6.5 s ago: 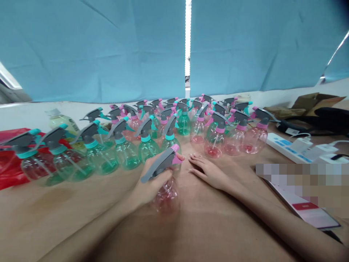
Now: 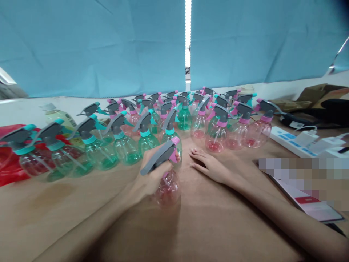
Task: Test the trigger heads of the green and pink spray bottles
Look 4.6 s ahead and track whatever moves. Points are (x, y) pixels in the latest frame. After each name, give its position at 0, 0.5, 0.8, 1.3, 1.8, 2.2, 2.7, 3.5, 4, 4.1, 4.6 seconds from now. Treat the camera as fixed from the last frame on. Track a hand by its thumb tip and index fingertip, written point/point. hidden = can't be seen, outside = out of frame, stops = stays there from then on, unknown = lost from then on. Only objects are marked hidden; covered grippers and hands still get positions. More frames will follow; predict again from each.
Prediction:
pink spray bottle with gray trigger head: (167, 179) (168, 177) (169, 175) (195, 164) (197, 160) (195, 143) (193, 138) (192, 137) (192, 137) (192, 137) (211, 165)
pink spray bottle with gray trigger head: (218, 132) (218, 132) (218, 132) (218, 132) (218, 132) (218, 132) (218, 132) (220, 130) (224, 135) (231, 145) (221, 171)
right hand: (191, 166)/(188, 155) (191, 166)/(188, 155) (191, 170)/(187, 158) (186, 184)/(191, 155) (194, 173)/(196, 150) (191, 153)/(195, 134) (191, 146)/(193, 131) (218, 132)/(226, 122) (214, 138)/(222, 127) (216, 148)/(228, 136) (207, 188)/(213, 163)

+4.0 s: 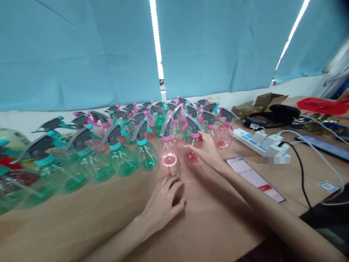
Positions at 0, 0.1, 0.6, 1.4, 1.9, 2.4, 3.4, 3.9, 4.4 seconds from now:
pink spray bottle with gray trigger head: (168, 147) (168, 147) (183, 173) (147, 195) (147, 194) (147, 192) (147, 193) hidden hidden
pink spray bottle with gray trigger head: (193, 143) (198, 152) (182, 181) (127, 208) (129, 203) (135, 197) (135, 197) hidden hidden
left hand: (183, 198)/(184, 184) (181, 192)/(182, 182) (195, 181)/(180, 147) (147, 177)/(145, 177) (148, 177)/(150, 177) (147, 175)/(147, 177) (147, 178)/(145, 181) unknown
right hand: (187, 146)/(194, 135) (189, 155)/(199, 143) (178, 197)/(183, 171) (164, 193)/(162, 183) (167, 191)/(160, 181) (167, 191)/(161, 181) (167, 195)/(161, 182) stops

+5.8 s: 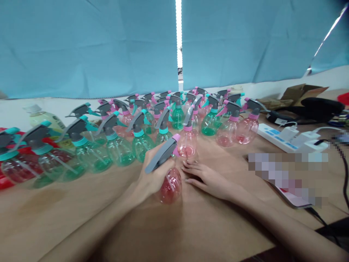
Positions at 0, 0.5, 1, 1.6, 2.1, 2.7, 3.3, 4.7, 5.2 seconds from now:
right hand: (187, 181)/(180, 170) (186, 181)/(180, 169) (186, 181)/(180, 170) (186, 181)/(179, 170) (187, 181)/(180, 171) (186, 181)/(180, 171) (187, 181)/(180, 171) (189, 203)/(182, 170) (175, 216)/(177, 164)

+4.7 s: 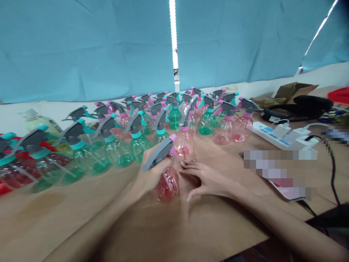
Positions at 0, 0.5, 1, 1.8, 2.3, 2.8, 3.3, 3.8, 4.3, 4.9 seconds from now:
pink spray bottle with gray trigger head: (166, 175) (172, 175) (217, 157) (205, 136) stops
pink spray bottle with gray trigger head: (166, 175) (172, 175) (217, 157) (205, 136) hidden hidden hidden hidden hidden hidden
left hand: (169, 160)/(169, 162) (176, 156)/(179, 149) (227, 156)/(217, 132) (195, 169)/(197, 165) (195, 166)/(196, 165) (195, 164)/(194, 163) (209, 167)/(208, 166) (229, 162)/(220, 150) (186, 162)/(188, 162) (181, 166)/(186, 165)
right hand: (187, 201)/(180, 170) (174, 214)/(175, 164) (208, 177)/(206, 149) (200, 143)/(205, 128) (219, 130)/(222, 128) (219, 123)/(226, 113) (228, 142)/(234, 135) (197, 200)/(206, 171) (193, 201)/(185, 167) (192, 173)/(187, 169)

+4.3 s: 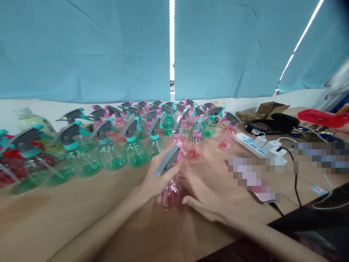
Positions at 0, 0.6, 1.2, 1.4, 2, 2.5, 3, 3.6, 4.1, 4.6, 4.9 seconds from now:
left hand: (176, 166)/(178, 165) (171, 169)/(177, 168) (172, 166)/(178, 160) (174, 166)/(177, 164) (172, 165)/(170, 168) (172, 163)/(173, 163) (173, 163)/(172, 163) (172, 165)/(170, 166) (173, 166)/(174, 166) stops
right hand: (180, 202)/(175, 171) (182, 178)/(177, 174) stops

